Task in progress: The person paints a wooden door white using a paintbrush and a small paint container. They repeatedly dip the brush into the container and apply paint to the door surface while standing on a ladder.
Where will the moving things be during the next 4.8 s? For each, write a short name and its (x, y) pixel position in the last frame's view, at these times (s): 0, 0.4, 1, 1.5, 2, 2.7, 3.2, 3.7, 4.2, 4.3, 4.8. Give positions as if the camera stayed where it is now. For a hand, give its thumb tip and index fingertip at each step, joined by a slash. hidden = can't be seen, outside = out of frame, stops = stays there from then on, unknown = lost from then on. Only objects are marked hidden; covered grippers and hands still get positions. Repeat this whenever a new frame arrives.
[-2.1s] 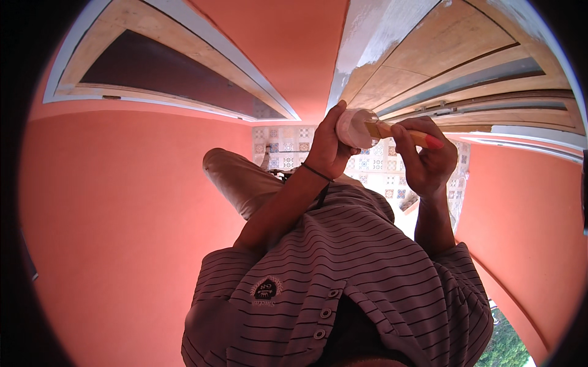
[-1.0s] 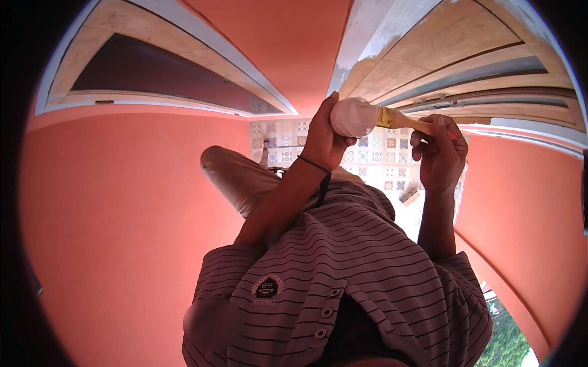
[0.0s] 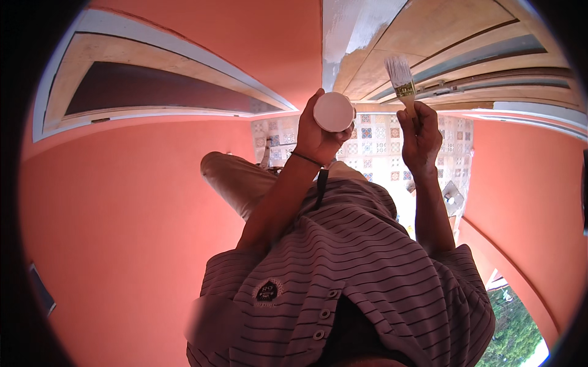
small plastic paint container: (334, 112) (298, 150) (294, 149) (293, 147) (294, 150) stops
wooden paintbrush with red tip: (407, 98) (375, 58) (370, 71) (376, 78) (396, 56) (373, 78) (390, 52) (378, 59) (388, 49) (394, 43) (381, 47)
left hand: (316, 91)/(345, 100) (284, 127)/(312, 131) (279, 128)/(308, 131) (278, 127)/(307, 129) (280, 128)/(308, 131) stops
right hand: (399, 113)/(409, 103) (373, 66)/(377, 66) (371, 73)/(376, 79) (377, 78)/(381, 84) (397, 63)/(398, 68) (372, 78)/(376, 84) (390, 57)/(389, 63) (377, 61)/(380, 65) (387, 54)/(390, 61) (395, 47)/(396, 55) (381, 50)/(382, 56)

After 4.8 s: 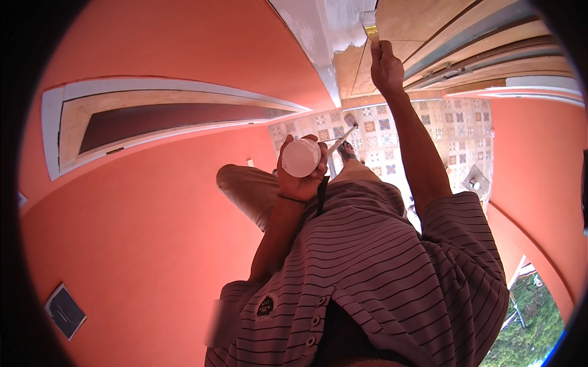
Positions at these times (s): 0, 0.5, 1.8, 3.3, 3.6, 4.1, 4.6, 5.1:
wooden paintbrush with red tip: (374, 39) (377, 50) (361, 44) (367, 53) (366, 59) (369, 38) (359, 24) (362, 16)
right hand: (373, 43)/(377, 48) (382, 55)/(372, 61) (362, 48)/(358, 59) (370, 56)/(365, 71) (367, 63)/(364, 74) (374, 40)/(368, 57) (366, 32)/(358, 47) (368, 21)/(363, 41)

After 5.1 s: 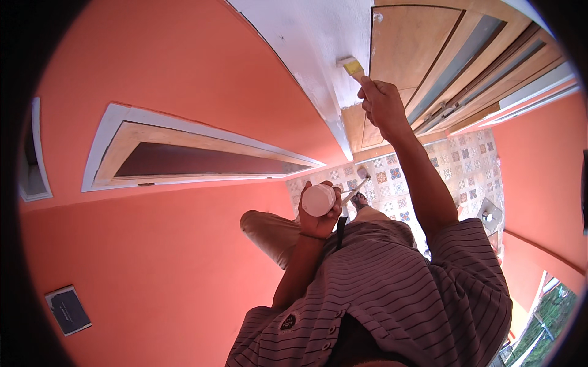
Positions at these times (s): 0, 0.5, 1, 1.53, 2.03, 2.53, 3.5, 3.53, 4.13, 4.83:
small plastic paint container: (319, 200) (316, 198) (321, 189) (338, 168) (357, 159) (360, 158) (361, 153) (361, 152) (348, 171) (336, 189)
wooden paintbrush with red tip: (359, 75) (362, 109) (378, 138) (428, 125) (395, 156) (382, 153) (403, 140) (404, 141) (436, 37) (445, 36)
left hand: (307, 183)/(329, 184) (302, 183)/(325, 182) (309, 173)/(332, 174) (320, 152)/(344, 154) (332, 141)/(357, 144) (334, 139)/(359, 142) (337, 135)/(362, 138) (338, 134)/(362, 138) (334, 147)/(364, 153) (324, 166)/(352, 170)
right hand: (364, 79)/(362, 98) (366, 110)/(365, 125) (372, 162)/(371, 142) (448, 125)/(434, 117) (392, 156)/(394, 148) (375, 154)/(378, 145) (433, 127)/(418, 137) (433, 127)/(418, 138) (454, 60)/(452, 49) (449, 50)/(452, 42)

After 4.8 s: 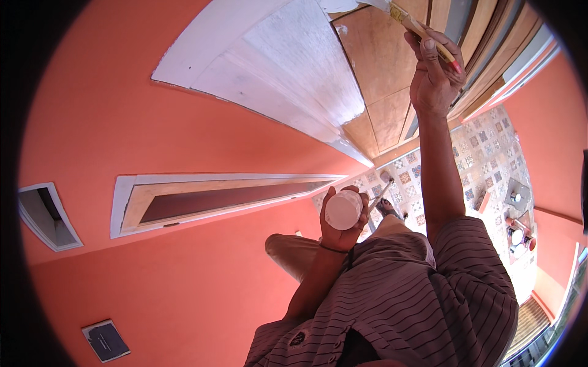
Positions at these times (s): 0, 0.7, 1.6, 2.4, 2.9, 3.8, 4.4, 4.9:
small plastic paint container: (344, 210) (346, 209) (331, 229) (334, 225) (336, 223) (337, 227) (326, 228) (317, 236)
wooden paintbrush with red tip: (413, 27) (341, 42) (382, 17) (465, 12) (373, 41) (372, 49) (422, 22) (376, 43)
left hand: (328, 189)/(356, 189) (332, 189)/(359, 190) (320, 206)/(349, 206) (325, 202)/(354, 206) (326, 199)/(353, 203) (328, 204)/(352, 210) (319, 208)/(341, 214) (310, 218)/(329, 223)
right hand: (422, 41)/(423, 31) (340, 57)/(342, 46) (367, 24)/(377, 9) (442, 2)/outside (373, 50)/(381, 38) (369, 54)/(379, 44) (413, 21)/(420, 15) (381, 53)/(383, 42)

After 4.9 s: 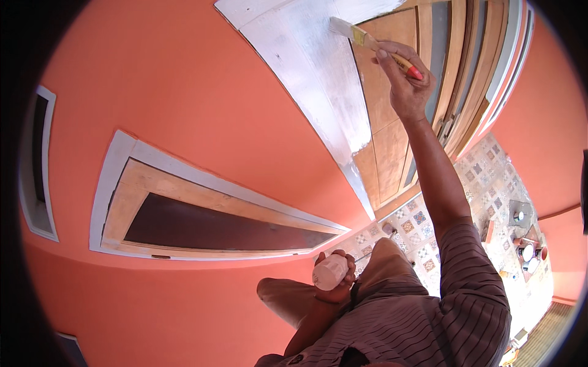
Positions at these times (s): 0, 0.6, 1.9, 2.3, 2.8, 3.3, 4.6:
wooden paintbrush with red tip: (377, 46) (391, 41) (409, 28) (434, 11) (417, 10) (435, 11) outside
left hand: (320, 253)/(342, 254) (318, 249)/(340, 249) (329, 248)/(353, 249) (326, 249)/(350, 250) (324, 250)/(349, 250) (318, 254)/(342, 253) (319, 257)/(342, 254)
right hand: (382, 54)/(382, 44) (392, 43)/(394, 33) (407, 30)/(406, 22) (443, 12)/(440, 7) (417, 5)/outside (423, 4)/outside outside

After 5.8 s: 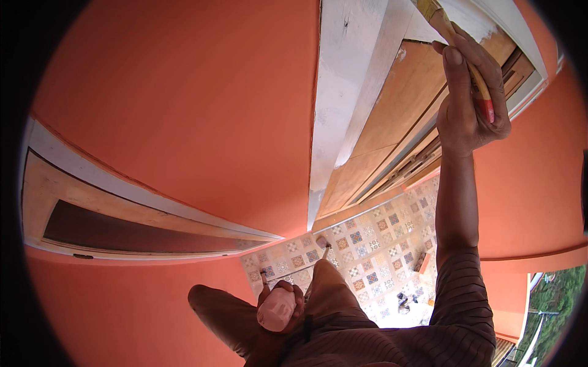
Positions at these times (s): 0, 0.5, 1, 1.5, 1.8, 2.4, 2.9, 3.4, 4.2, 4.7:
wooden paintbrush with red tip: (455, 43) (503, 61) (507, 66) (469, 71) (479, 78) (490, 79) (467, 82) (435, 90) (455, 107) (366, 127)
left hand: (261, 286)/(288, 289) (256, 287)/(282, 290) (253, 288)/(281, 291) (259, 285)/(288, 290) (258, 286)/(287, 291) (259, 285)/(289, 289) (260, 284)/(290, 289) (263, 288)/(293, 293) (250, 291)/(278, 295) (251, 292)/(278, 296)
right hand: (458, 53)/(463, 40) (497, 60)/(500, 55) (505, 65)/(506, 60) (472, 76)/(473, 68) (471, 76)/(477, 70) (481, 77)/(485, 72) (465, 83)/(470, 78) (428, 94)/(437, 85) (452, 114)/(457, 108) (365, 149)/(364, 143)

